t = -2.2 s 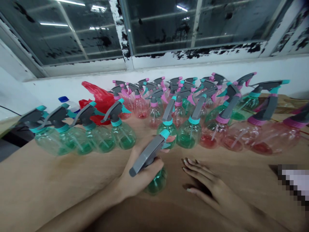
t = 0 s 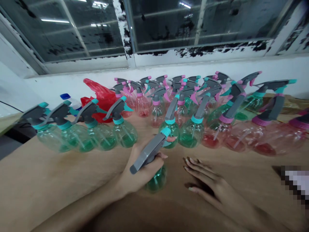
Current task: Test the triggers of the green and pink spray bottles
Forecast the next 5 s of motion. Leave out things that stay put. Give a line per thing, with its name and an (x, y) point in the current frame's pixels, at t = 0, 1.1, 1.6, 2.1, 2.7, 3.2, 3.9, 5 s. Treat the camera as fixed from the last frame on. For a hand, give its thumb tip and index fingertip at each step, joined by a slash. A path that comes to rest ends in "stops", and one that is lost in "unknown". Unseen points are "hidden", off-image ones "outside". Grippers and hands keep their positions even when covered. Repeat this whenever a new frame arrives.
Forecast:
green spray bottle: (154, 166) (153, 165) (153, 164) (152, 163) (152, 162) (152, 163) (153, 162) (150, 160)
left hand: (159, 156)/(167, 155) (161, 154)/(166, 153) (161, 154)/(165, 155) (162, 154)/(170, 149) (161, 155)/(168, 154) (161, 154)/(170, 143) (161, 154)/(167, 152) (158, 150)/(168, 142)

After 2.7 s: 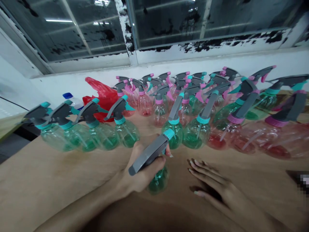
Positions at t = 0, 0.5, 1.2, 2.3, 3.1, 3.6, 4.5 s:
left hand: (164, 158)/(171, 157) (164, 157)/(173, 145) (164, 157)/(171, 155) (161, 153)/(171, 144) (167, 164)/(156, 139) unknown
right hand: (199, 192)/(189, 170) (199, 192)/(190, 170) (199, 192)/(190, 170) (200, 192)/(190, 170) (198, 191)/(189, 169) (190, 150)/(186, 139) (166, 129)/(178, 122)

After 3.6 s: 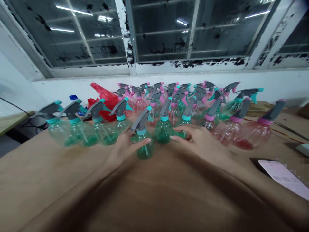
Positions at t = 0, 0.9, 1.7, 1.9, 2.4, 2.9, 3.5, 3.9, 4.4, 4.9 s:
green spray bottle: (164, 124) (164, 123) (167, 124) (165, 123) (166, 128) (166, 155) (156, 150) stops
right hand: (174, 137)/(173, 132) (159, 126)/(169, 121) (162, 128)/(171, 122) (161, 126)/(170, 122) (161, 132)/(171, 123) (158, 171)/(166, 147) (176, 170)/(173, 152) (177, 169)/(173, 155) stops

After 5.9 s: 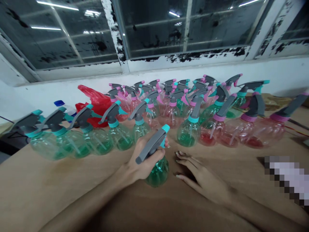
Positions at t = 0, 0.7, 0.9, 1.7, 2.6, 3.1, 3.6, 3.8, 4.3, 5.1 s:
left hand: (163, 149)/(167, 147) (164, 148)/(171, 139) (164, 148)/(171, 139) (163, 150)/(170, 142) (162, 150)/(169, 144) (163, 149)/(170, 141) (163, 150)/(170, 143) stops

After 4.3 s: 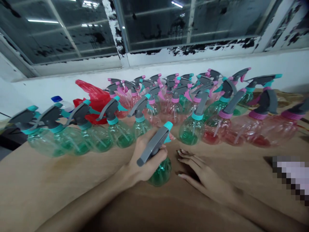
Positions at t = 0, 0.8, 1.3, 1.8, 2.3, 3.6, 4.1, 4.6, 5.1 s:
green spray bottle: (157, 160) (157, 161) (158, 161) (157, 160) (157, 162) (172, 151) (167, 127) (164, 124) (164, 122)
left hand: (164, 148)/(171, 141) (166, 148)/(170, 143) (166, 147)/(168, 146) (164, 149)/(171, 141) (162, 150)/(168, 144) (169, 156)/(160, 131) (164, 155)/(164, 162) (174, 168)/(179, 162) (176, 170)/(182, 161)
right hand: (183, 176)/(177, 160) (183, 176)/(177, 159) (183, 176)/(177, 159) (183, 176)/(177, 159) (183, 176)/(177, 160) (167, 167)/(172, 149) (167, 135)/(171, 115) (164, 132)/(169, 115) (167, 134)/(171, 116)

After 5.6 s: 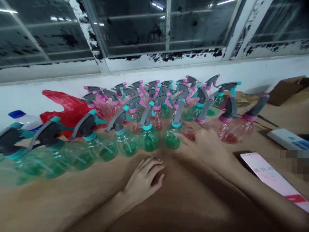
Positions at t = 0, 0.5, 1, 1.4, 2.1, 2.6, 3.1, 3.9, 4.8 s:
green spray bottle: (174, 130) (175, 133) (167, 179) (144, 193) (134, 180) (135, 178) (136, 177) hidden (135, 176)
left hand: (161, 175)/(165, 169) (158, 173)/(162, 166) (167, 189)/(159, 148) (151, 180)/(159, 159) (139, 167)/(150, 162) (140, 166)/(153, 153) (144, 165)/(153, 146) unknown
right hand: (179, 133)/(184, 122) (168, 137)/(180, 127) (154, 208)/(166, 168) outside/(144, 177) (171, 197)/(165, 164) (172, 195)/(165, 165) (172, 192)/(164, 168) stops

